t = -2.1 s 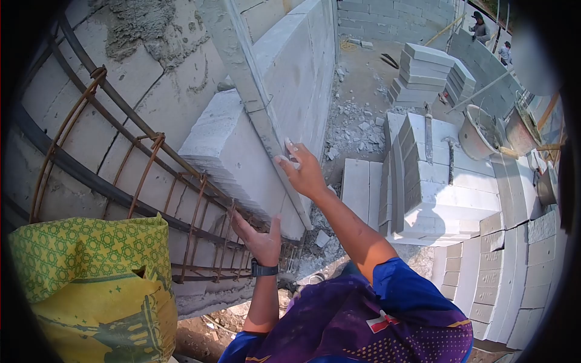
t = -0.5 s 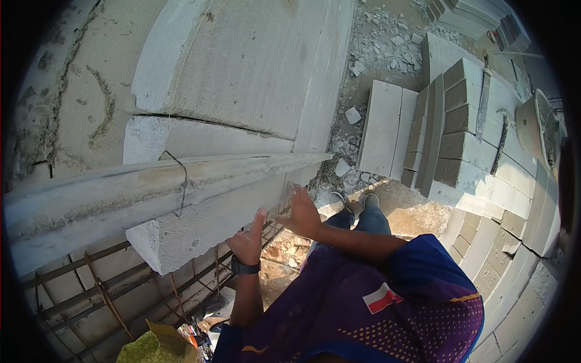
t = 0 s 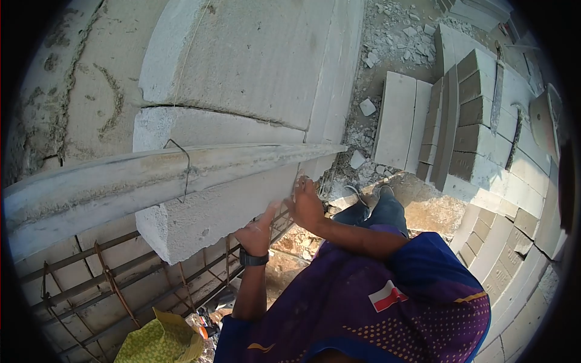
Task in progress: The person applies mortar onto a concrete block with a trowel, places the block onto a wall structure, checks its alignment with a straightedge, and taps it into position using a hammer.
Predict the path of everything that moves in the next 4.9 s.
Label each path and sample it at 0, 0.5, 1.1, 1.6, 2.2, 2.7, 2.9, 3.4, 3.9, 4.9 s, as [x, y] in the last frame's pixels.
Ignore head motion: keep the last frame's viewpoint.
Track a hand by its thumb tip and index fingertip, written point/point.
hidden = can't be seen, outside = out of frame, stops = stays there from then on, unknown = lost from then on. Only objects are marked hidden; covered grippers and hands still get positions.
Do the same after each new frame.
cut white concrete block: [211, 209] [215, 189] [213, 194] [214, 189] [216, 209] [217, 181] [224, 173] [228, 164] [224, 170] [204, 166]
claw hammer: [515, 136] [515, 136] [515, 136] [515, 136] [515, 136] [515, 136] [515, 136] [515, 136] [515, 136] [525, 154]
left hand: [276, 203]/[257, 200] [269, 198]/[248, 192] [270, 200]/[249, 193] [267, 203]/[245, 195] [256, 209]/[236, 201] [262, 207]/[243, 197] [261, 203]/[249, 198] [270, 199]/[256, 194] [259, 193]/[244, 188] [266, 195]/[233, 185]
right hand: [285, 202]/[301, 177] [287, 199]/[304, 171] [289, 200]/[302, 176] [288, 200]/[304, 174] [288, 203]/[303, 171] [288, 203]/[306, 169] [285, 202]/[306, 167] [287, 198]/[284, 174] [311, 201]/[322, 168] [518, 168]/[512, 180]

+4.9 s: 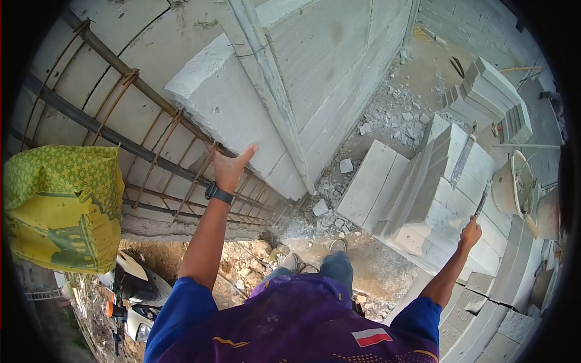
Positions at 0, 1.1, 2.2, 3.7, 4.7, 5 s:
cut white concrete block: [222, 104] [242, 90] [242, 90] [241, 93] [244, 93] [247, 89]
claw hammer: [481, 203] [270, 201] [151, 7] [167, 50] [224, 214] [236, 184]
left hand: [254, 149]/[230, 136] [250, 151]/[214, 134] [255, 150]/[213, 134] [255, 149]/[213, 133] [258, 156]/[227, 136] [260, 156]/[229, 135]
right hand: [473, 215]/[467, 226] [275, 202]/[261, 210] [142, 57]/[194, 38] [158, 102]/[210, 95] [240, 221]/[255, 210] [251, 204]/[267, 199]

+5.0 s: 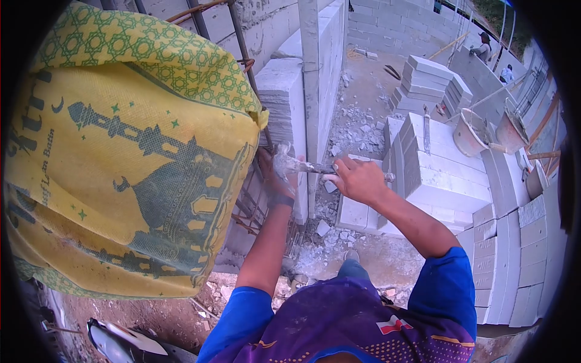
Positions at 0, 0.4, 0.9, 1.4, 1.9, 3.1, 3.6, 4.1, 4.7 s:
cut white concrete block: [282, 107] [283, 107] [281, 110] [281, 113] [282, 111] [305, 120] [280, 114] [279, 133] [279, 133]
claw hammer: [310, 168] [307, 184] [325, 197] [318, 207] [328, 191] [311, 49] [397, 154] [456, 167] [458, 164]
wooden-handled trowel: [492, 145] [492, 145] [492, 145] [492, 145] [492, 145] [492, 145] [492, 145] [492, 145] [495, 132]
left hand: [300, 160]/[269, 149] [300, 159]/[269, 151] [301, 155]/[264, 148] [300, 153]/[265, 144] [298, 154]/[264, 145] [300, 154]/[266, 145] [299, 154]/[264, 146] [297, 154]/[263, 160] [401, 168]/[383, 152]
right hand: [328, 179]/[340, 169] [326, 184]/[337, 172] [337, 210]/[347, 202] [330, 212]/[336, 203] [342, 200]/[349, 194] [328, 56]/[348, 63] [405, 167]/[403, 175] [456, 178]/[459, 177] [501, 143]/[500, 139]

